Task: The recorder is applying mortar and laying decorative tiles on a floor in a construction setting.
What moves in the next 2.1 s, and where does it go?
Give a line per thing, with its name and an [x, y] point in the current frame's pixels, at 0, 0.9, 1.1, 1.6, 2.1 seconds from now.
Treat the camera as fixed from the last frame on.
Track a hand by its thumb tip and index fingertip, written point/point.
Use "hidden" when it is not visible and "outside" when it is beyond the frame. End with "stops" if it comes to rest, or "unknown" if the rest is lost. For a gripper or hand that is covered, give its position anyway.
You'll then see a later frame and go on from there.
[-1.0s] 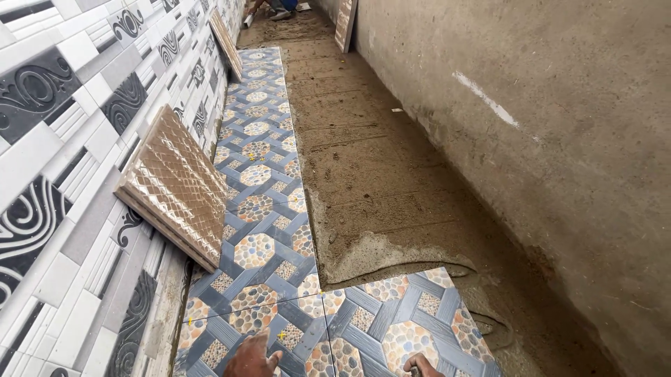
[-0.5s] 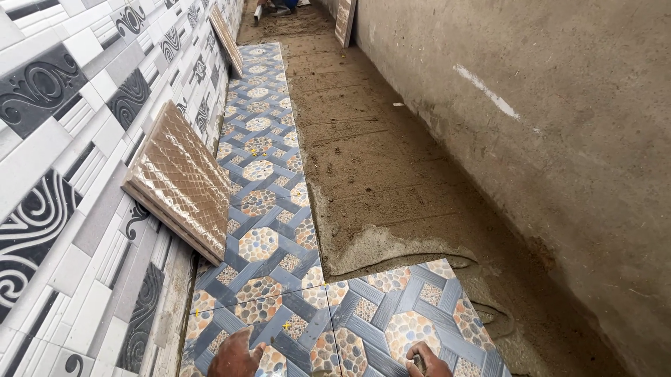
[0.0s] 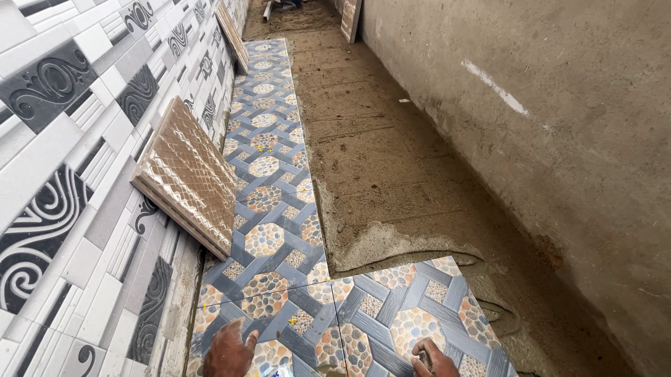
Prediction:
small hand trowel: [425, 358] [421, 340] [416, 341] [411, 341] [417, 338]
left hand: [254, 336]/[238, 324] [247, 325]/[243, 321] [250, 326]/[245, 329] [250, 329]/[243, 336] [255, 327]/[248, 334]
right hand: [414, 358]/[415, 353] [409, 339]/[411, 334] [404, 340]/[406, 336] [401, 341]/[403, 336] [405, 334]/[408, 330]

